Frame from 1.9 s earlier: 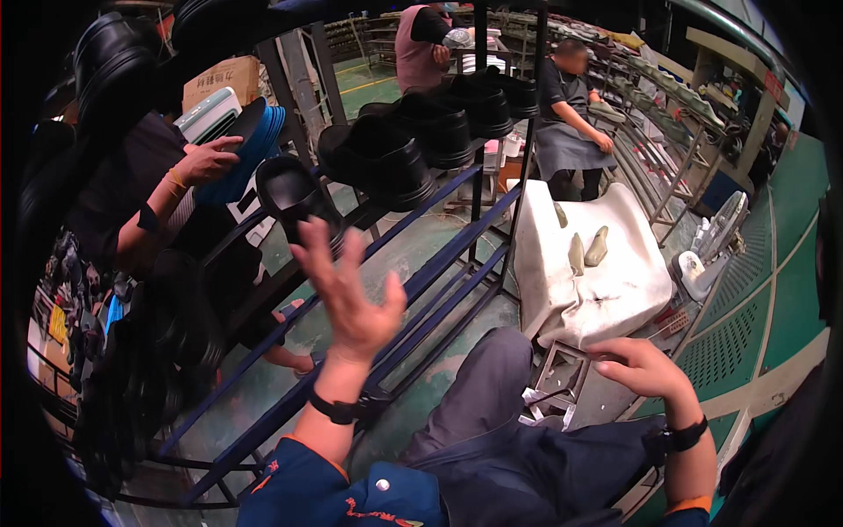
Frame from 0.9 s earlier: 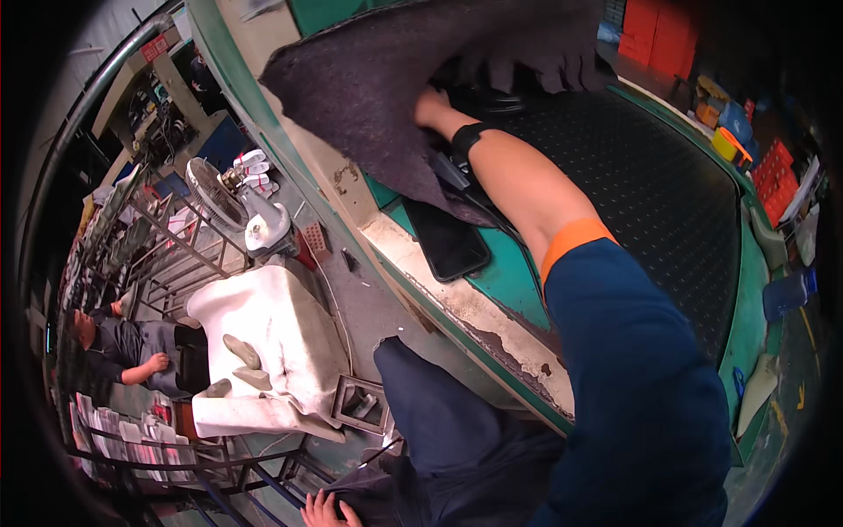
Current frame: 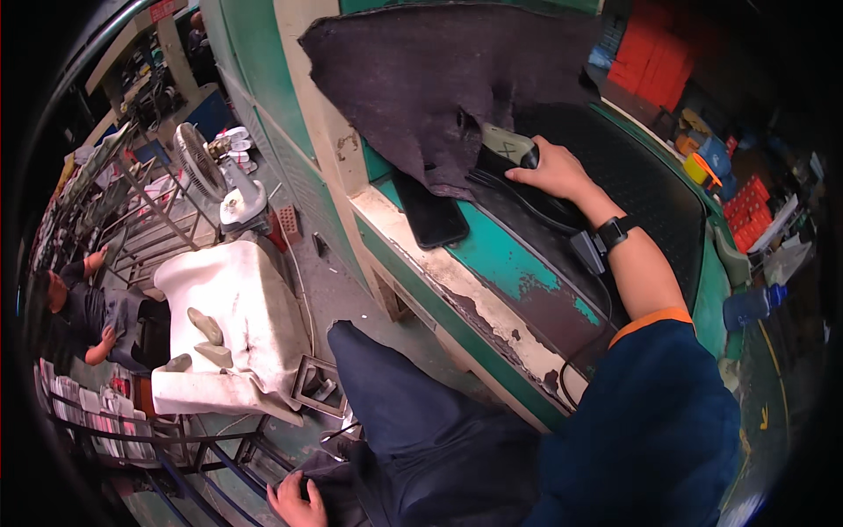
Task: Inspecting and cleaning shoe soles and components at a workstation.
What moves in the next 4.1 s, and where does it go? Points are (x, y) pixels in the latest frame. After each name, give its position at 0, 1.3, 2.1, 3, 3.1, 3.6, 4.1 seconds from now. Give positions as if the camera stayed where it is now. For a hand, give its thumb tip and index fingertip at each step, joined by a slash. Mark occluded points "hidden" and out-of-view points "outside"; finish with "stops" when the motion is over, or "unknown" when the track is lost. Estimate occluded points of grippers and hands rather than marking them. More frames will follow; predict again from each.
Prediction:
black leather shoe: (529, 184) (366, 472) (364, 476) (370, 489) (367, 491) (329, 453) (338, 450)
left hand: (310, 482)/(301, 476) (341, 482)/(331, 463) (289, 432)/(308, 424) (308, 446)/(319, 437) (301, 447)/(313, 438) (289, 487)/(291, 453) (297, 495)/(309, 465)
right hand: (511, 175)/(531, 150) (323, 405)/(325, 411) (317, 438)/(311, 446) (313, 454)/(311, 459) (310, 454)/(308, 460) (297, 374)/(291, 397) (293, 372)/(288, 394)

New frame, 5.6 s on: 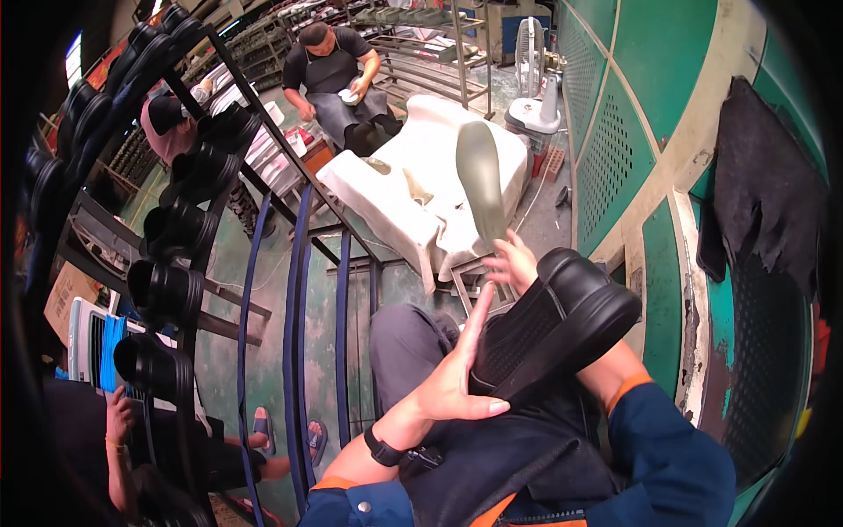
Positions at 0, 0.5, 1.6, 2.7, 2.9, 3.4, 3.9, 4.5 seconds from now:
black leather shoe: (553, 329) (321, 334) hidden hidden hidden hidden hidden hidden
black leather shoe: hidden hidden hidden (768, 233) (770, 236) (765, 333) (762, 354) (538, 352)
olive green shoe last: (481, 178) (418, 185) stops
olive green shoe last: hidden hidden hidden hidden hidden (777, 301) (782, 321) hidden
left hand: (508, 410)/(485, 284) (445, 420)/(379, 390) (413, 336)/(412, 322) (438, 316)/(437, 306) (436, 316)/(433, 306) (402, 306)/(404, 297) (484, 321)/(493, 310) (498, 356)/(521, 340)
right hand: (505, 249)/(504, 246) (361, 365)/(333, 280) (782, 201)/(769, 195) (757, 241)/(781, 225) (756, 247)/(782, 229) (749, 362)/(786, 325) (769, 344)/(779, 347) (599, 270)/(580, 269)

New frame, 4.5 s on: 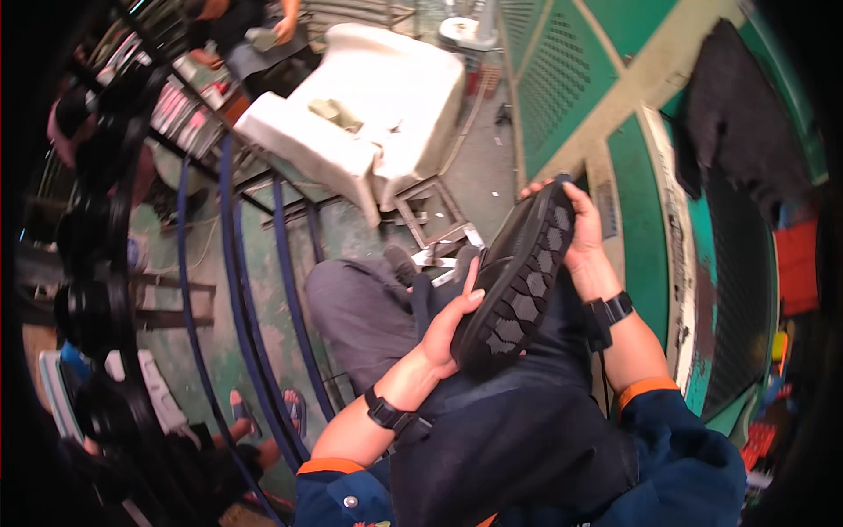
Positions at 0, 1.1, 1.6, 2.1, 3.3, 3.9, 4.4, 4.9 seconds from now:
black leather shoe: (516, 279) (447, 297) (452, 305) (451, 312) (454, 263) (454, 296) (602, 338) (334, 317)
olive green shoe last: hidden hidden hidden hidden hidden hidden (483, 211) (398, 66)
left hand: (478, 291)/(494, 268) (431, 227)/(446, 229) (436, 203)/(459, 212) (438, 219)/(450, 224) (405, 267)/(450, 264) (408, 289)/(406, 266) (526, 393)/(529, 278) (373, 365)/(336, 331)
right hand: (569, 185)/(547, 185) (459, 209)/(446, 216) (456, 216)/(440, 228) (453, 219)/(436, 226) (482, 176)/(455, 188) (487, 178)/(455, 183) (480, 213)/(462, 229) (339, 277)/(311, 281)

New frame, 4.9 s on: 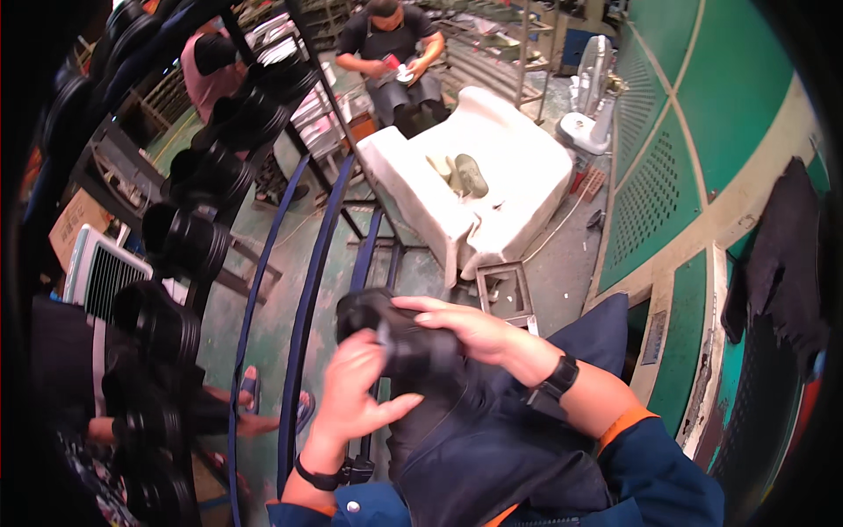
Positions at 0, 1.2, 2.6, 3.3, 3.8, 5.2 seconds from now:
black leather shoe: (402, 343) hidden (341, 158) hidden hidden hidden
black leather shoe: hidden hidden hidden (777, 381) (797, 394) (494, 372)
left hand: (416, 391)/(399, 352) (426, 314)/(423, 295) (466, 303)/(456, 290) (448, 324)/(449, 306) (631, 394)/(658, 334) (505, 280)/(518, 295)
right hand: (420, 313)/(393, 307) (802, 353)/(799, 352) (527, 146)/(616, 172) (760, 404)/(773, 390) unknown

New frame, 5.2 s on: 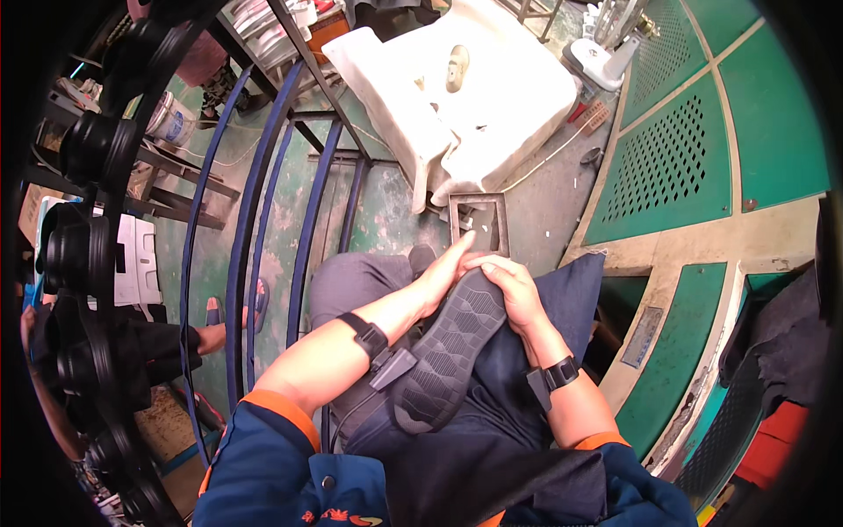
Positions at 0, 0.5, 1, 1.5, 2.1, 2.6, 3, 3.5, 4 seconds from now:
black leather shoe: (450, 349) (445, 369) (466, 322) (446, 373) (578, 418) (349, 388) (189, 336) hidden hidden
olive green shoe last: hidden hidden hidden hidden (524, 255) (452, 63) stops
left hand: (476, 235)/(491, 248) (476, 267)/(485, 278) (416, 298)/(472, 273) (377, 407)/(448, 369) (489, 477)/(532, 365) (368, 443)/(336, 404) (237, 347)/(227, 345) (221, 330)/(209, 329) (345, 299)/(333, 263)
right hand: (489, 266)/(470, 264) (477, 288)/(465, 286) (542, 231)/(503, 230) (542, 246)/(501, 225) (543, 231)/(511, 226) (362, 342)/(337, 320) (349, 323)/(339, 306) (767, 283)/(748, 255) (787, 327)/(786, 321)

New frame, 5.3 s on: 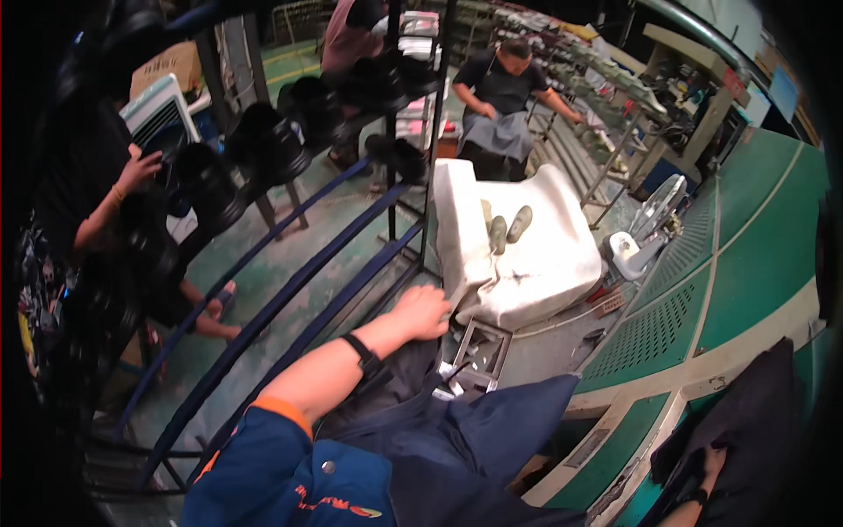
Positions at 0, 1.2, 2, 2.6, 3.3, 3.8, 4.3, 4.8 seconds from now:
black leather shoe: hidden (512, 428) (452, 403) (445, 402) (439, 401) (480, 374) (469, 371) (457, 406)
left hand: (443, 325)/(444, 312) (490, 418)/(522, 393) (488, 360)/(487, 361) (493, 331)/(492, 342) (489, 344)/(497, 353) (463, 331)/(499, 342) (451, 330)/(477, 360) (437, 407)/(450, 376)
right hand: (709, 444)/(723, 437) (616, 412)/(605, 397) (526, 372)/(506, 370) (506, 354)/(491, 350) (498, 357)/(485, 349) (548, 350)/(522, 339) (542, 347)/(523, 338) (520, 362)/(508, 353)

